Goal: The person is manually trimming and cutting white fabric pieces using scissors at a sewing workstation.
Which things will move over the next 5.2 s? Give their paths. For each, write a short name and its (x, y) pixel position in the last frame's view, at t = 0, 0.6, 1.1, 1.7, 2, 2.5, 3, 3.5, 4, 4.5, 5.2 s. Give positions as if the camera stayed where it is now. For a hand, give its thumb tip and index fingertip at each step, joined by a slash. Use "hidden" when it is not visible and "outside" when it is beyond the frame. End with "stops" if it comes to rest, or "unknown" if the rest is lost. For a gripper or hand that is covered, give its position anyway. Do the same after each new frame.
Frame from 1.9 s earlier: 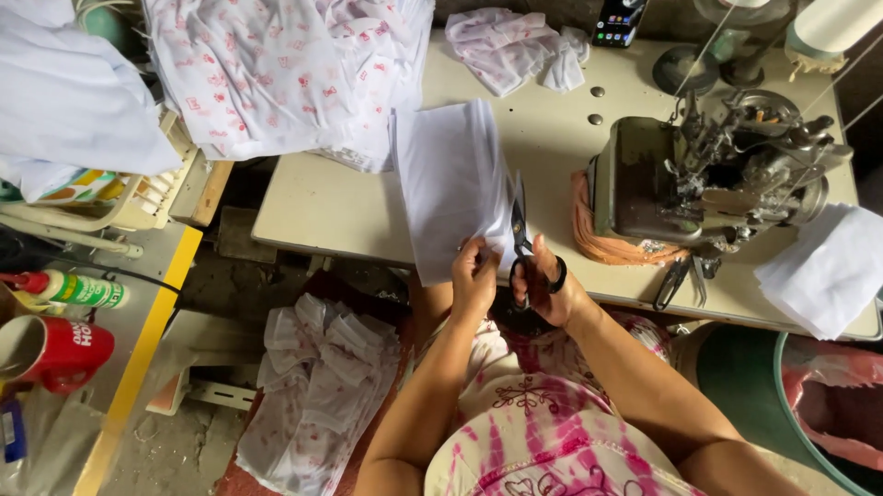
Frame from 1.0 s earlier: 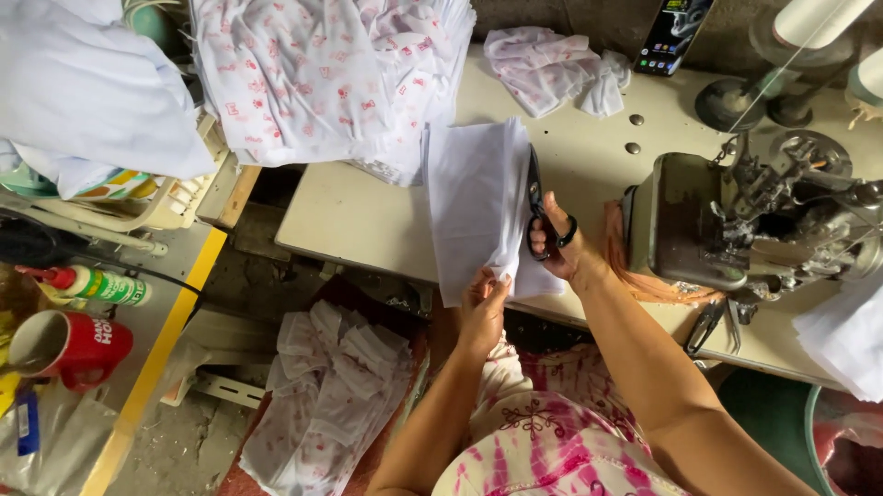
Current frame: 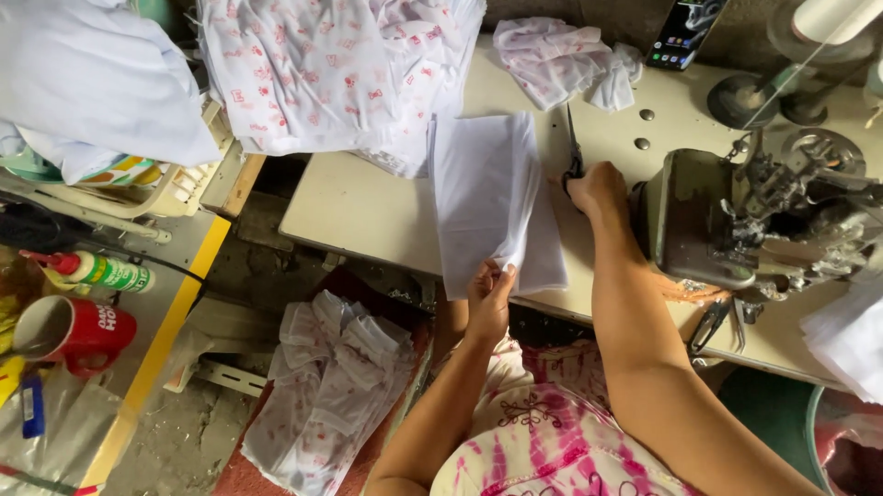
black-handled scissors: (575, 154) (601, 169) stops
white fabric piece: (483, 201) (484, 204) (489, 209) (505, 152) (560, 193) (600, 278) (588, 161) (520, 329) (503, 269) (481, 255) (539, 301)
left hand: (515, 265)/(513, 265) (511, 261)/(508, 264) (505, 280)/(488, 246) (432, 170)/(438, 152) (554, 152)/(582, 136) (509, 359)/(510, 326) (300, 164)/(309, 154) (376, 313)/(391, 309) (385, 242)/(399, 235) (530, 316)/(538, 304) (428, 171)/(417, 212)
right hand: (560, 173)/(580, 187) (527, 321)/(545, 274) (548, 248)/(532, 244) (586, 147)/(577, 126) (580, 161)/(604, 114) (687, 191)/(680, 185) outside/(866, 144) (666, 325)/(632, 313) (560, 366)/(552, 361) (550, 316)/(552, 289) (646, 158)/(647, 149)

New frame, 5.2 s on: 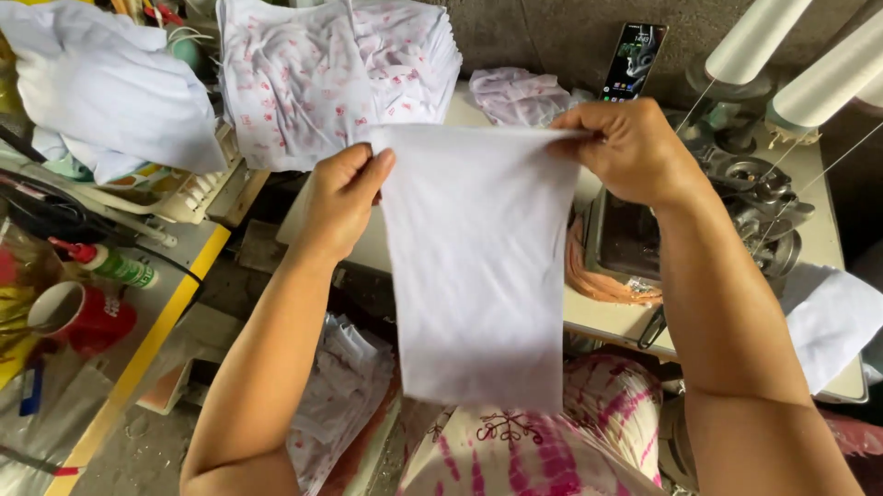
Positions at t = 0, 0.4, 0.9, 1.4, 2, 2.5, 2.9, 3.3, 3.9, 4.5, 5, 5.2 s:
white fabric piece: (477, 262) (480, 204) (469, 246) (474, 250) (464, 250) (466, 252) (473, 252) (475, 260) (477, 254) (452, 195) (464, 245) (462, 246)
left hand: (389, 156)/(380, 190) (412, 257)/(430, 245) (419, 243)/(418, 256) (421, 232)/(419, 237) (441, 249)/(416, 240) (426, 283)/(411, 251) (462, 241)/(440, 219) (500, 227)/(485, 207) (476, 227)/(479, 221) (407, 205)/(410, 186) (423, 287)/(431, 279) (439, 251)/(438, 238)
right hand: (550, 143)/(551, 137) (591, 235)/(554, 222) (516, 225)/(519, 221) (499, 213)/(508, 210) (450, 248)/(461, 218) (443, 250)/(458, 217) (486, 231)/(491, 201) (576, 258)/(527, 193) (552, 267)/(581, 171) (513, 188)/(497, 181) (508, 280)/(500, 272) (486, 237)/(485, 217)

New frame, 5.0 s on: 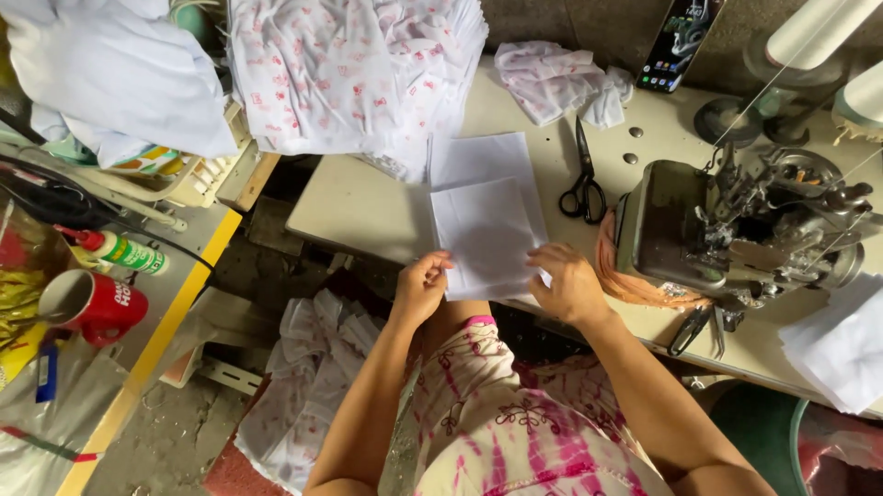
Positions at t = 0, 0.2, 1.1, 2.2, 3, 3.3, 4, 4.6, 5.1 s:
black-handled scissors: (585, 172) (585, 172) (585, 172) (621, 393) (589, 385) (578, 370) (572, 368) (571, 386) (552, 370)
left hand: (442, 278)/(450, 270) (460, 242)/(460, 228) (451, 216)/(425, 202) (523, 271)/(519, 270) (523, 272)/(521, 270) (523, 272)/(521, 270) (520, 271)/(521, 270) (509, 265)/(509, 258) (520, 278)/(519, 267)
right hand: (533, 275)/(525, 267) (511, 229)/(511, 207) (506, 203)/(520, 171) (638, 369)/(594, 404) (602, 366)/(565, 403) (590, 351)/(556, 387) (584, 363)/(543, 388) (583, 368)/(541, 400) (557, 344)/(519, 376)

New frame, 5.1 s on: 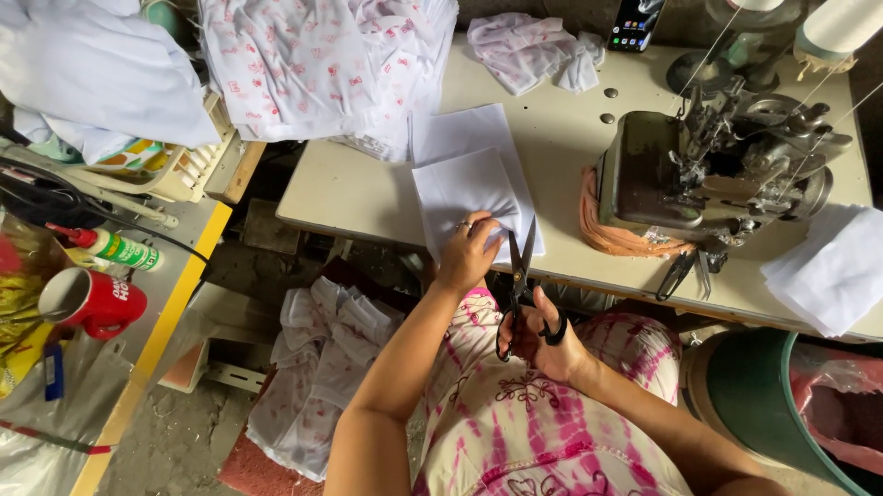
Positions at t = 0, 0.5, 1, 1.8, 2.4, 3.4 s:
black-handled scissors: (520, 291) (533, 302) stops
right hand: (538, 290)/(505, 325) (550, 304)/(514, 338) (549, 310)/(517, 348) (550, 309)/(520, 342) (550, 304)/(519, 339) (555, 314)/(526, 353)

